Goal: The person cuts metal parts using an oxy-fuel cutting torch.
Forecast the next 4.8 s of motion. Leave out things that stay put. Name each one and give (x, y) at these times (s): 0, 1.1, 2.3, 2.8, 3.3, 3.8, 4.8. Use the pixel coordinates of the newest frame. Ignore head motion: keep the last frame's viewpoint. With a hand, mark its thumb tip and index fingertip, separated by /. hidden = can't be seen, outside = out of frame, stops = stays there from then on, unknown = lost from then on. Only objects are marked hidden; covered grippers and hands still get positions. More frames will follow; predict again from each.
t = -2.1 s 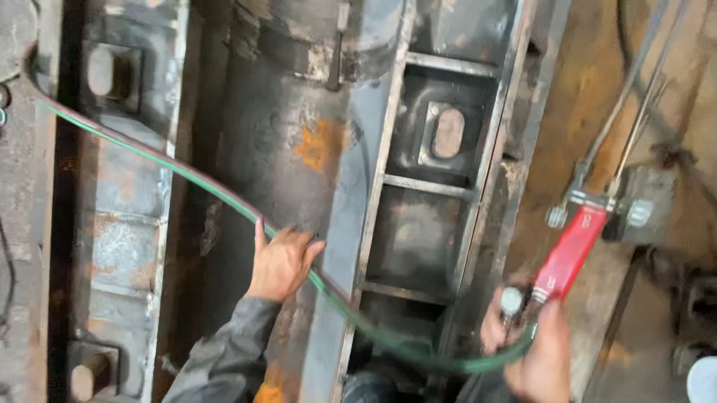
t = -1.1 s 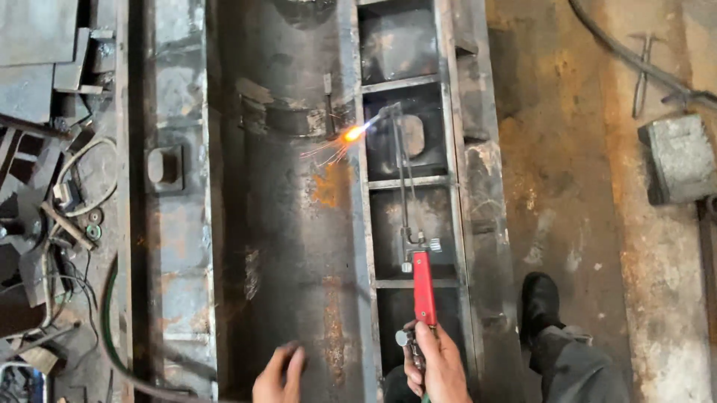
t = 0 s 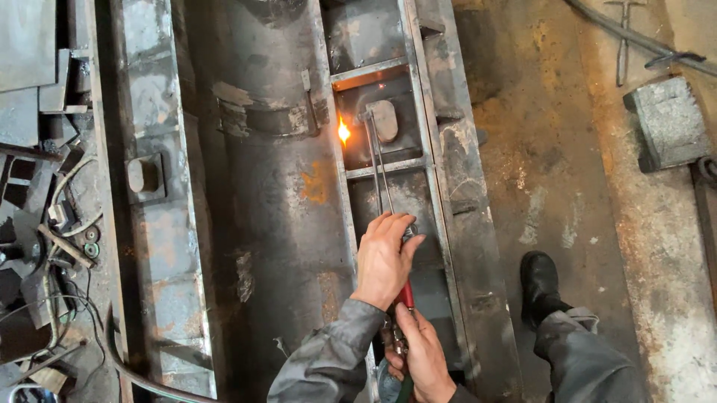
right hand: (402, 308)/(389, 319) (402, 302)/(387, 315) (407, 291)/(386, 306) (408, 292)/(381, 304) (411, 292)/(388, 312) (405, 295)/(381, 318) (400, 295)/(381, 317)

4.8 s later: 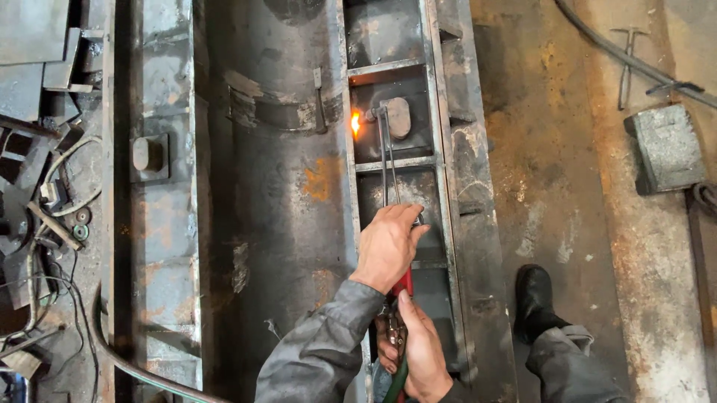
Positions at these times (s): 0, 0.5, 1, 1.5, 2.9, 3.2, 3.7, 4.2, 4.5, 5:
right hand: (407, 293)/(387, 314) (406, 292)/(385, 314) (403, 293)/(383, 314) (403, 293)/(382, 312) (405, 293)/(381, 314) (403, 293)/(381, 314) (403, 294)/(382, 312) (404, 294)/(381, 314) (404, 294)/(380, 318) (428, 280)/(403, 316)

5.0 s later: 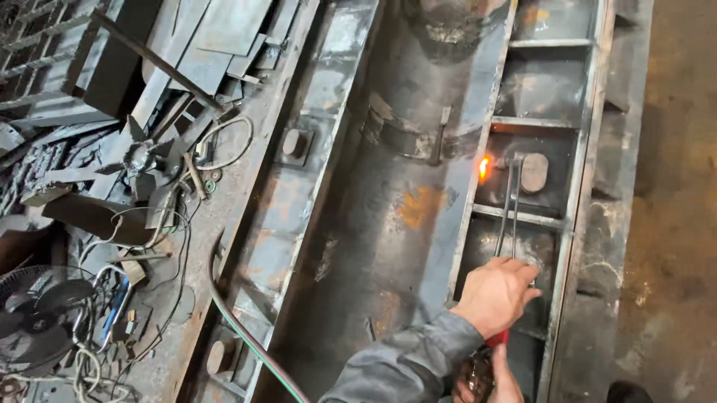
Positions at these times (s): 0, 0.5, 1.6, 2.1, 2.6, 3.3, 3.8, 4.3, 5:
right hand: (506, 345)/(468, 370) (511, 347)/(480, 349) (495, 357)/(461, 372) (490, 356)/(462, 366) (487, 353)/(461, 364) (486, 351)/(460, 354) (484, 352)/(458, 347) (485, 351)/(459, 356) (483, 351)/(459, 360)

